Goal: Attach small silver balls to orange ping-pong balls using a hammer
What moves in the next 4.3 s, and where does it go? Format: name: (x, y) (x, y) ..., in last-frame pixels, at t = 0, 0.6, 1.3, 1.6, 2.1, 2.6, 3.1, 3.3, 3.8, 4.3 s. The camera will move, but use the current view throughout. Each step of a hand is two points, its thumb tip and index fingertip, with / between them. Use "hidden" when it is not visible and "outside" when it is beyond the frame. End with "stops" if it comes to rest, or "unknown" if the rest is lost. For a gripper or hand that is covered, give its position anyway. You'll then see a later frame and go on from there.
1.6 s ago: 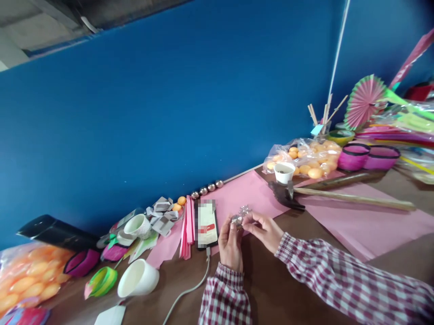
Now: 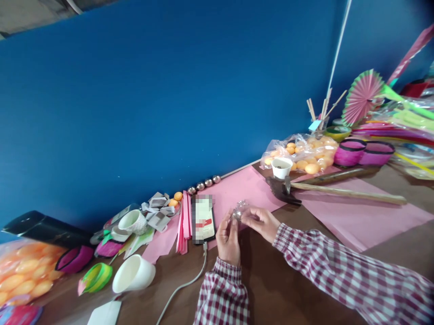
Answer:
right hand: (242, 219)/(244, 222) (243, 218)/(244, 222) (242, 219)/(240, 220) (243, 219)/(239, 219) (245, 213)/(244, 216) (247, 211)/(246, 212) (244, 216)/(244, 219) stops

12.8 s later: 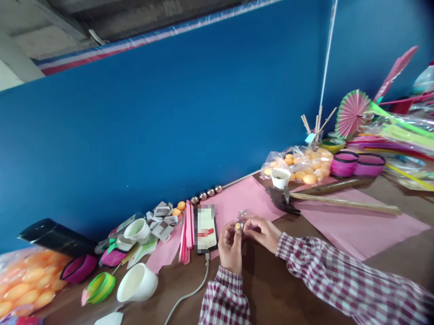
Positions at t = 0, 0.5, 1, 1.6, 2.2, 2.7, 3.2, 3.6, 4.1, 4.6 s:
right hand: (244, 231)/(245, 234) (246, 223)/(249, 226) (246, 222)/(246, 223) (247, 225)/(244, 226) (248, 222)/(244, 222) (249, 222)/(244, 223) (248, 223)/(245, 225) (248, 223)/(248, 226) (246, 224)/(246, 228) (245, 225)/(247, 229)

